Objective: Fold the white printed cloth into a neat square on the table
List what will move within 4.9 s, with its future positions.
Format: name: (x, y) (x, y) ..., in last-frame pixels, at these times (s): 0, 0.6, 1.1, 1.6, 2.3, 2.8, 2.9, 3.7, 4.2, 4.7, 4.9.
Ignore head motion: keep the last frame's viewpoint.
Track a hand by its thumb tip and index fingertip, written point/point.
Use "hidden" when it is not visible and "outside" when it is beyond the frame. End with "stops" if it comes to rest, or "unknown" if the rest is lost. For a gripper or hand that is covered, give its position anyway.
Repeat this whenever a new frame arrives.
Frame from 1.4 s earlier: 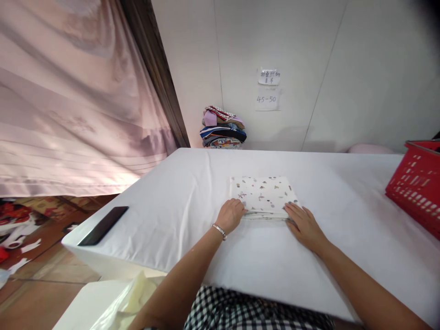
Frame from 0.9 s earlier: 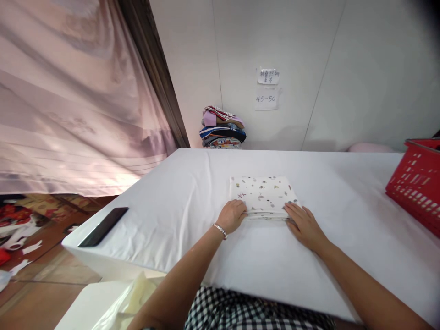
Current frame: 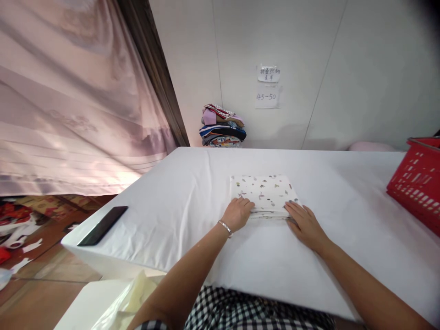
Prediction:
left hand: (248, 211)/(253, 209) (251, 211)/(255, 213) (258, 211)/(258, 211) (257, 211)/(258, 211) (252, 210)/(256, 211) (248, 210)/(249, 213) (245, 211)/(249, 213) (232, 216)/(235, 218) (254, 209)/(252, 199) (255, 193)/(250, 185) (249, 192)/(244, 183)
right hand: (290, 221)/(283, 206) (290, 221)/(283, 206) (290, 220)/(283, 207) (290, 220)/(284, 207) (290, 220)/(284, 207) (290, 221)/(283, 206) (290, 221)/(283, 207) (290, 221)/(283, 207) (290, 223)/(283, 207) (273, 193)/(269, 182) (269, 189)/(271, 180)

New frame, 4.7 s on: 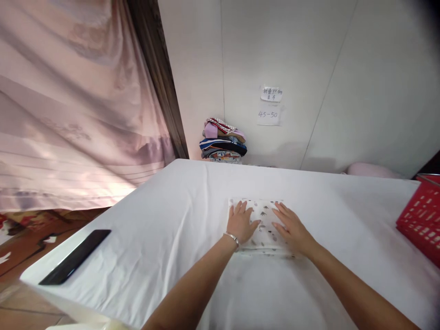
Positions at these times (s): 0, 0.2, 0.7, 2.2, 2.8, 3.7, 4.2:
left hand: (257, 223)/(251, 211) (249, 219)/(244, 207) (255, 210)/(247, 199) (252, 211)/(246, 201) (233, 230)/(226, 216) (239, 238)/(245, 233) (238, 237)/(243, 237)
right hand: (277, 225)/(273, 211) (271, 217)/(273, 205) (272, 218)/(274, 206) (279, 215)/(282, 205) (300, 244)/(297, 231) (274, 251)/(267, 247) (274, 249)/(269, 251)

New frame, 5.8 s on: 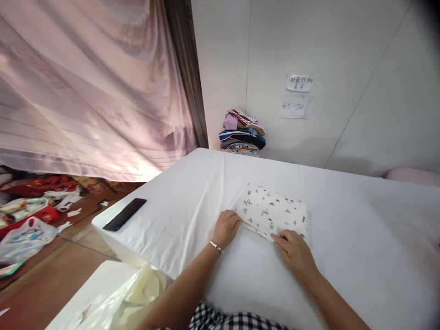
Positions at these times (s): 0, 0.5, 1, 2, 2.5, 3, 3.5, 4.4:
left hand: (241, 220)/(242, 222) (227, 219)/(229, 212) (230, 217)/(231, 216) (225, 210)/(228, 213) (229, 218)/(232, 212) (230, 216)/(232, 214) stops

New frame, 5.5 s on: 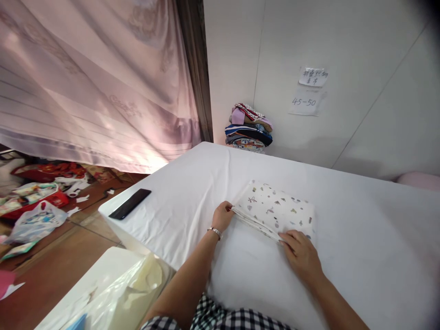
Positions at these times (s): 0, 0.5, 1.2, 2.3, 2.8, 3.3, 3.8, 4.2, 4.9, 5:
white printed cloth: (275, 210) (276, 210) (276, 210) (277, 215) (277, 215) (277, 215) (275, 215) (285, 223) (281, 222) (281, 222)
left hand: (233, 210)/(233, 210) (233, 212)/(237, 212) (236, 209)/(235, 213) (234, 213)/(242, 208) (250, 217)/(253, 209) (250, 216)/(254, 209) (242, 210)/(243, 203) (249, 229)/(252, 229) (265, 210)/(260, 197) (265, 209)/(260, 197)
right hand: (285, 242)/(279, 236) (285, 242)/(279, 236) (285, 242)/(279, 236) (249, 236)/(247, 218) (260, 244)/(256, 224) (303, 271)/(302, 249) (304, 241)/(311, 227) (330, 246)/(328, 233) (295, 214)/(300, 204) unknown

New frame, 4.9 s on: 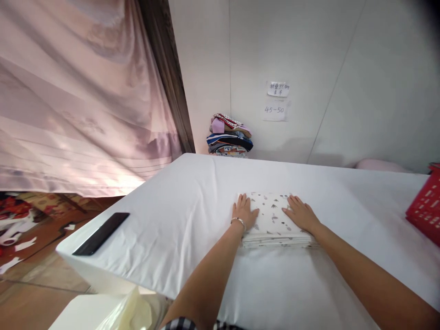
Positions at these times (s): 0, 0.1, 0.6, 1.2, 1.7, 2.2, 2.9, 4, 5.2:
white printed cloth: (274, 219) (274, 219) (274, 219) (277, 220) (277, 219) (278, 218) (280, 235) (277, 237) (276, 237)
left hand: (257, 210)/(250, 199) (257, 210)/(251, 199) (256, 213)/(250, 201) (236, 236)/(248, 223) (237, 234)/(251, 223) (242, 233)/(251, 222) (244, 198)/(244, 204) (245, 202)/(245, 198) (243, 198)/(242, 202)

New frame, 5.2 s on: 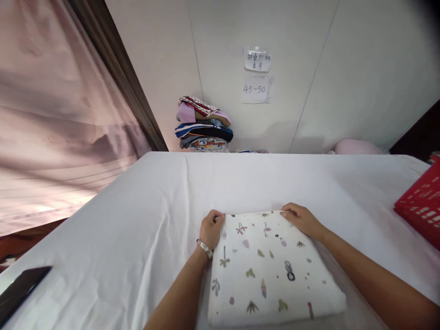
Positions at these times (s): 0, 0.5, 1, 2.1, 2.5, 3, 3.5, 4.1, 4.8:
white printed cloth: (267, 264) (267, 265) (266, 264) (264, 254) (263, 253) (262, 252) (263, 254) stops
right hand: (284, 213)/(282, 214) (279, 218)/(278, 217) (276, 210)/(279, 213) (302, 213)/(296, 210) (296, 212)/(290, 211) (295, 206)/(293, 208) (295, 212)/(286, 209) (294, 210)/(288, 211) (289, 207)/(288, 212)

